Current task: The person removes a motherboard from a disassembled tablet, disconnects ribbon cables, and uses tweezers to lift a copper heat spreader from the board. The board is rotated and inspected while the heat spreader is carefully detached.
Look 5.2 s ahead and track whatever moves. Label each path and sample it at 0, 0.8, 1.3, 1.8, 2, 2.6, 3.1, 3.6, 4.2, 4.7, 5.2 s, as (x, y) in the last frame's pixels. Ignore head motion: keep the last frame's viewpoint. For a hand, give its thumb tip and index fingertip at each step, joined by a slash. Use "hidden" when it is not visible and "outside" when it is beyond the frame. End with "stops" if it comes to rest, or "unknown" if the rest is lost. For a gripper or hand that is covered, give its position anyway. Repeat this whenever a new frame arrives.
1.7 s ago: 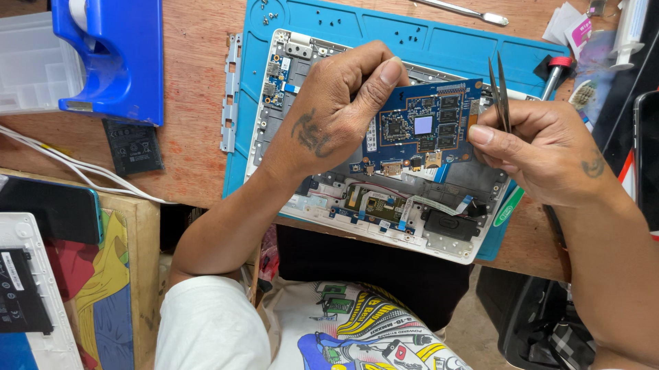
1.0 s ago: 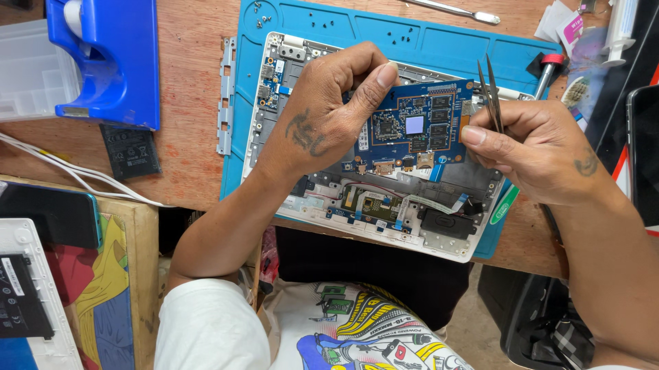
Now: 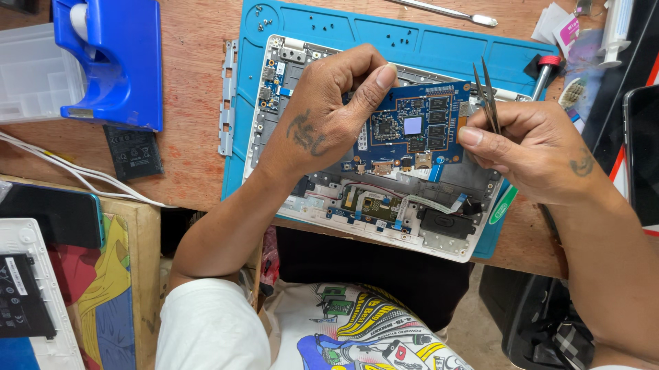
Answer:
blue motherboard: (408, 126) (407, 127) (407, 127) (407, 126) (407, 127) (406, 126) (406, 126) (406, 127) (409, 137) (411, 132) (426, 123)
metal tweezers: (488, 102) (486, 103) (486, 104) (485, 103) (485, 103) (485, 103) (486, 103) (487, 104) (506, 91) (506, 86) (525, 66)
left hand: (394, 76)/(384, 103) (394, 76)/(384, 103) (394, 77)/(382, 105) (394, 76)/(384, 103) (394, 76)/(383, 103) (396, 75)/(383, 102) (395, 74)/(382, 103) (396, 77)/(384, 103) (406, 88)/(393, 108) (394, 78)/(390, 106) (375, 70)/(401, 89)
right hand: (469, 137)/(462, 147) (468, 138)/(462, 150) (467, 139)/(464, 151) (467, 138)/(462, 150) (466, 138)/(462, 149) (466, 138)/(461, 149) (467, 137)/(462, 147) (467, 139)/(463, 149) (466, 123)/(467, 124) (474, 118)/(469, 130) (484, 107)/(482, 116)

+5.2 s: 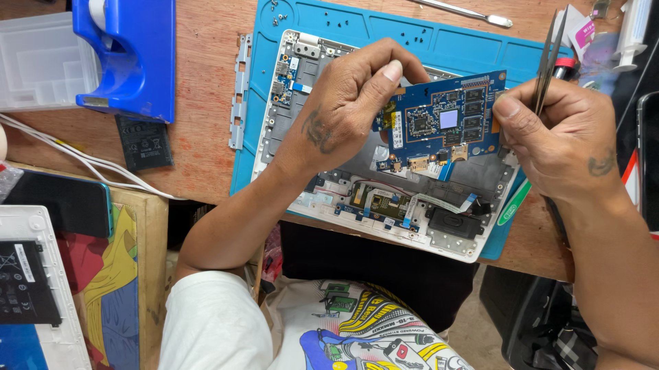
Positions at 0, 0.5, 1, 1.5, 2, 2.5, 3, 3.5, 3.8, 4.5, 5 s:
blue motherboard: (443, 120) (445, 121) (444, 116) (455, 101) (455, 103) (470, 91) (510, 63) (468, 93) (455, 108) (431, 125) (435, 122)
metal tweezers: (547, 66) (548, 63) (536, 70) (557, 53) (556, 57) (580, 49) (622, 53) (586, 63) (572, 56) (529, 90) (538, 85)
left hand: (397, 64)/(421, 85) (410, 79)/(425, 84) (408, 74)/(421, 79) (409, 68)/(419, 62) (385, 52)/(414, 65) (380, 47)/(405, 58) (338, 22)/(345, 33) (445, 190)/(411, 52) (427, 181)/(415, 72) (414, 189)/(396, 91) (416, 190)/(393, 98)
right hand: (502, 107)/(499, 116) (505, 106)/(501, 116) (504, 107)/(496, 122) (521, 91)/(509, 107) (519, 94)/(508, 110) (538, 84)/(527, 103) (579, 73)/(562, 99) (546, 91)/(530, 109) (535, 102)/(516, 116) (504, 122)/(491, 127) (504, 114)/(493, 122)

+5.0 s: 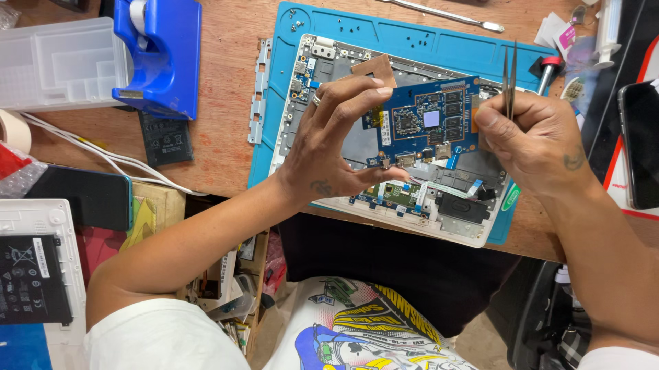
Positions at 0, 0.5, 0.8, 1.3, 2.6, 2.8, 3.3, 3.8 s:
blue motherboard: (424, 121) (429, 118) (431, 116) (436, 115) (424, 128) (424, 129) (419, 124) (423, 120)
metal tweezers: (510, 88) (519, 79) (521, 80) (525, 75) (516, 94) (517, 96) (510, 97) (510, 93)
left hand: (410, 183)/(388, 95) (403, 167)/(380, 92) (403, 167)/(375, 83) (379, 158)/(356, 85) (352, 137)/(358, 127) (354, 138)/(355, 130) (365, 114)/(350, 125) (377, 120)/(354, 128)

